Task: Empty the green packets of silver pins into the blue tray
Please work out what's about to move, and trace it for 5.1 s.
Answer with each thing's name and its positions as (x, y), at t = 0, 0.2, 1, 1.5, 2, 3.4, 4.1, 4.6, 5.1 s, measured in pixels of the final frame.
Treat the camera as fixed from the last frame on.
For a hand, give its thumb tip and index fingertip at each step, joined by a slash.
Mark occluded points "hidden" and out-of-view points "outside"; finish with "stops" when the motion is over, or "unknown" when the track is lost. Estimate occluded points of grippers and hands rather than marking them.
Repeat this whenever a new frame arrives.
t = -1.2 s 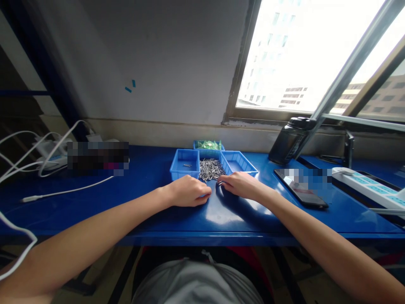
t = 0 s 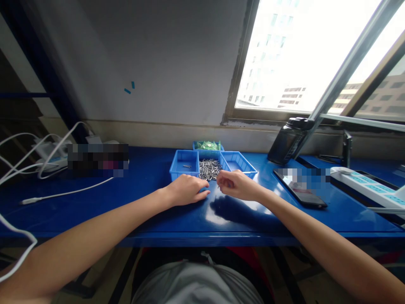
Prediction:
small clear plastic packet: (218, 182) (215, 188) (211, 183) (209, 184) (212, 191) stops
left hand: (208, 192)/(208, 190) (208, 193)/(207, 193) (205, 186)/(204, 187) (206, 183)/(208, 184) (210, 194)/(213, 194) (207, 191)/(206, 191) (207, 191)/(205, 192) (211, 191)/(212, 190) (206, 194)/(208, 192)
right hand: (224, 188)/(218, 187) (223, 190)/(217, 189) (217, 188)/(216, 192) (209, 192)/(211, 194) (210, 198)/(213, 198) (220, 193)/(222, 197) (220, 192)/(219, 197) (217, 193)/(216, 198) (216, 195)/(215, 195)

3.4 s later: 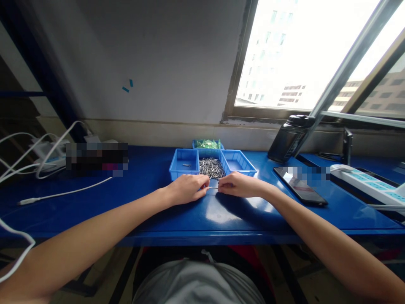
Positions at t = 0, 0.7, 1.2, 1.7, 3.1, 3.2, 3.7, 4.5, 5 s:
right hand: (221, 191)/(222, 196) (220, 190)/(220, 195) (217, 192)/(217, 197) (216, 193)/(215, 193) (219, 184)/(218, 189) (218, 185)/(218, 188) (217, 187)/(218, 194) (216, 189)/(220, 196) (218, 188)/(217, 190)

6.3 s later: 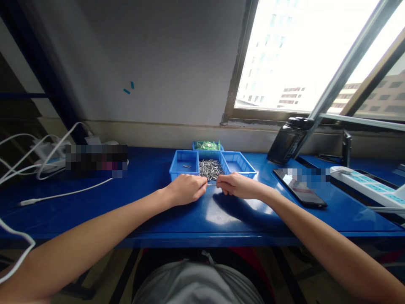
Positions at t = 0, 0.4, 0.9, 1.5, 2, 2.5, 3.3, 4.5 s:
left hand: (206, 186)/(202, 190) (205, 188)/(204, 190) (206, 186)/(201, 190) (205, 189)/(203, 190) (209, 189)/(210, 188) (206, 195)/(208, 194) (206, 189)/(204, 191) (204, 187)/(204, 187)

